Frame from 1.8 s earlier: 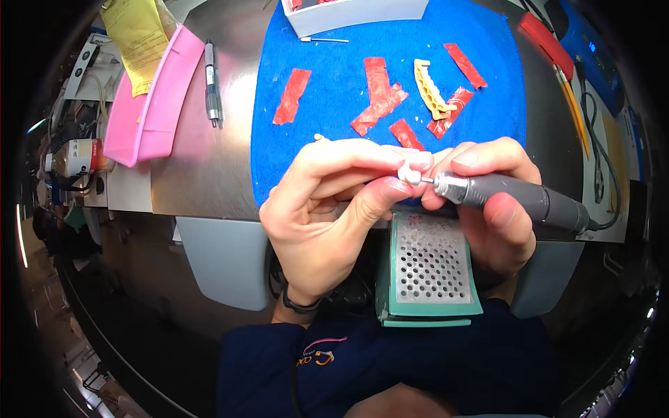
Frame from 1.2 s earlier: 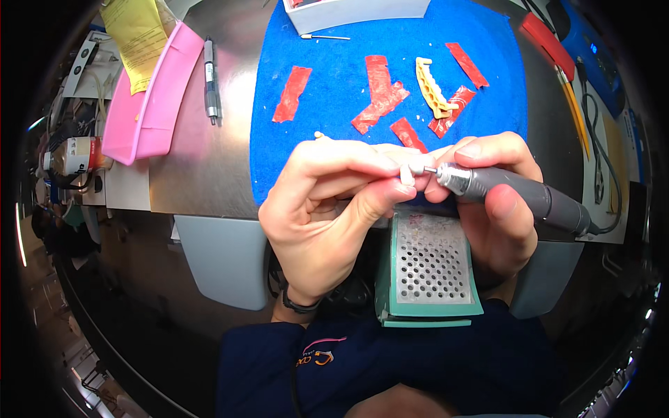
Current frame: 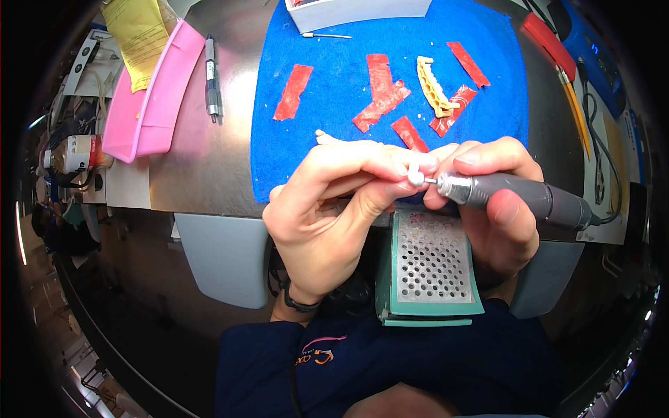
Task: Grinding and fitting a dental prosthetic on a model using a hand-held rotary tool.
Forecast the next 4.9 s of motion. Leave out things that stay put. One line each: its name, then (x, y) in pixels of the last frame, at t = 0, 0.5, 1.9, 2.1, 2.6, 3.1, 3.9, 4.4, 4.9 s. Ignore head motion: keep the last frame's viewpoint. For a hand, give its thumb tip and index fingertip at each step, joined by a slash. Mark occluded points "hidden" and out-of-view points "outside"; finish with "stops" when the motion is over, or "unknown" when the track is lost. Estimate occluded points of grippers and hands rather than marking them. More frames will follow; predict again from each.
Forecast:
left hand: (401, 179)/(389, 155) (398, 183)/(382, 161) (398, 177)/(394, 160) (400, 178)/(395, 158) (401, 180)/(391, 160) (399, 183)/(385, 172) (404, 188)/(393, 170) (399, 180)/(388, 156) (397, 179)/(380, 164)

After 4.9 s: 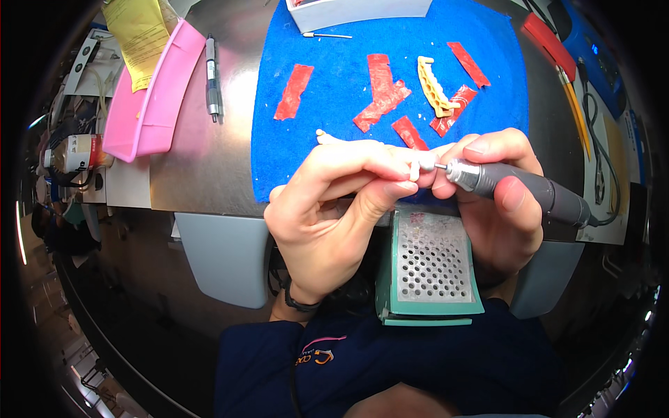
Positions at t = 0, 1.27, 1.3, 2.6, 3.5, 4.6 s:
left hand: (398, 179)/(381, 164) (401, 171)/(388, 138) (402, 172)/(389, 140) (404, 187)/(390, 165) (404, 183)/(396, 166) (400, 181)/(397, 165)
right hand: (511, 192)/(461, 154) (537, 189)/(479, 155) (537, 189)/(479, 155) (511, 192)/(460, 160) stops

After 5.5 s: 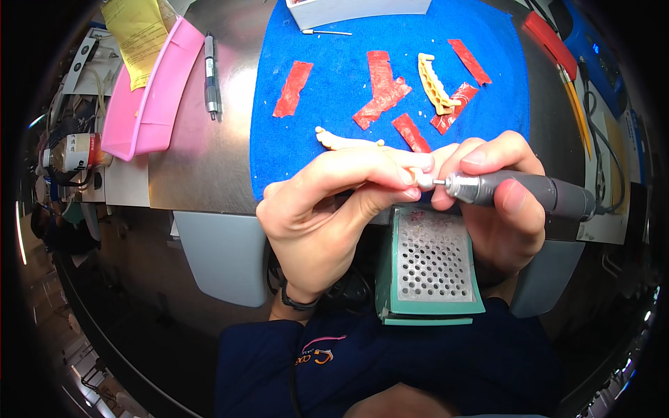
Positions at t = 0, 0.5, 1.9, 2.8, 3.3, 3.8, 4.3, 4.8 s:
left hand: (400, 181)/(398, 165) (403, 181)/(400, 164) (402, 184)/(389, 173) (401, 178)/(390, 164) (400, 179)/(382, 173) stops

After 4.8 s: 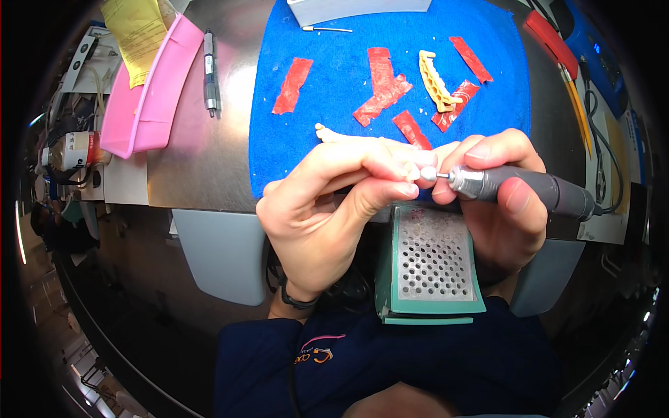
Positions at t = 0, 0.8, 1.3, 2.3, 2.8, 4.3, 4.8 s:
left hand: (400, 175)/(384, 167) (408, 176)/(388, 159) (410, 181)/(387, 166) (412, 182)/(401, 162) (411, 181)/(394, 168) (410, 183)/(402, 164) (411, 184)/(390, 170)
right hand: (518, 190)/(465, 157) (522, 186)/(469, 149) (516, 186)/(466, 157) (519, 180)/(468, 155) stops

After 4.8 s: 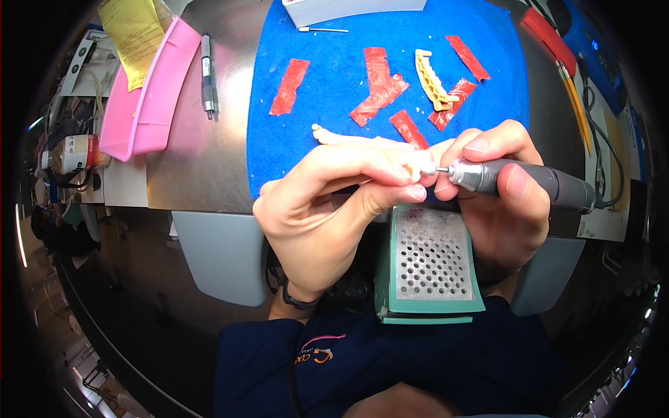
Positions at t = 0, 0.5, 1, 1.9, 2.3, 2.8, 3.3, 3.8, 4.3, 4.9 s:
small white dental prosthetic: (414, 172) (409, 163) (408, 157) (412, 168) (409, 170) (409, 171) (400, 171) (405, 185) (410, 180) (406, 185)
left hand: (406, 184)/(385, 170) (406, 176)/(387, 163) (404, 170)/(384, 158) (410, 182)/(388, 173) (408, 182)/(384, 176) (407, 182)/(384, 176) (401, 176)/(379, 148) (407, 198)/(383, 166) (408, 193)/(380, 171) (405, 193)/(390, 170)
right hand: (515, 174)/(467, 156) (525, 174)/(475, 153) (530, 177)/(472, 144) (507, 180)/(456, 144) (508, 184)/(456, 147) (511, 183)/(458, 148) (517, 177)/(465, 152) (502, 178)/(457, 166) (510, 179)/(466, 162) (503, 185)/(455, 163)

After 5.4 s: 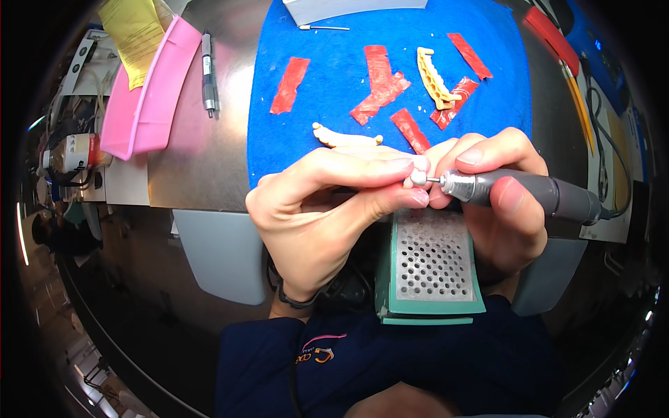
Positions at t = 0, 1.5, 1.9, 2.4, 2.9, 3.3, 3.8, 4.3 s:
left hand: (404, 189)/(386, 170) (414, 201)/(390, 171) (413, 199)/(391, 169) (413, 190)/(382, 179) (416, 196)/(394, 174) (412, 186)/(382, 164) (406, 186)/(389, 153) (411, 189)/(391, 163)
right hand: (505, 184)/(459, 163) (514, 181)/(462, 165) (517, 179)/(463, 159) (515, 189)/(462, 158) (514, 184)/(462, 158) (521, 181)/(474, 161) (519, 180)/(470, 162) (506, 179)/(462, 159)

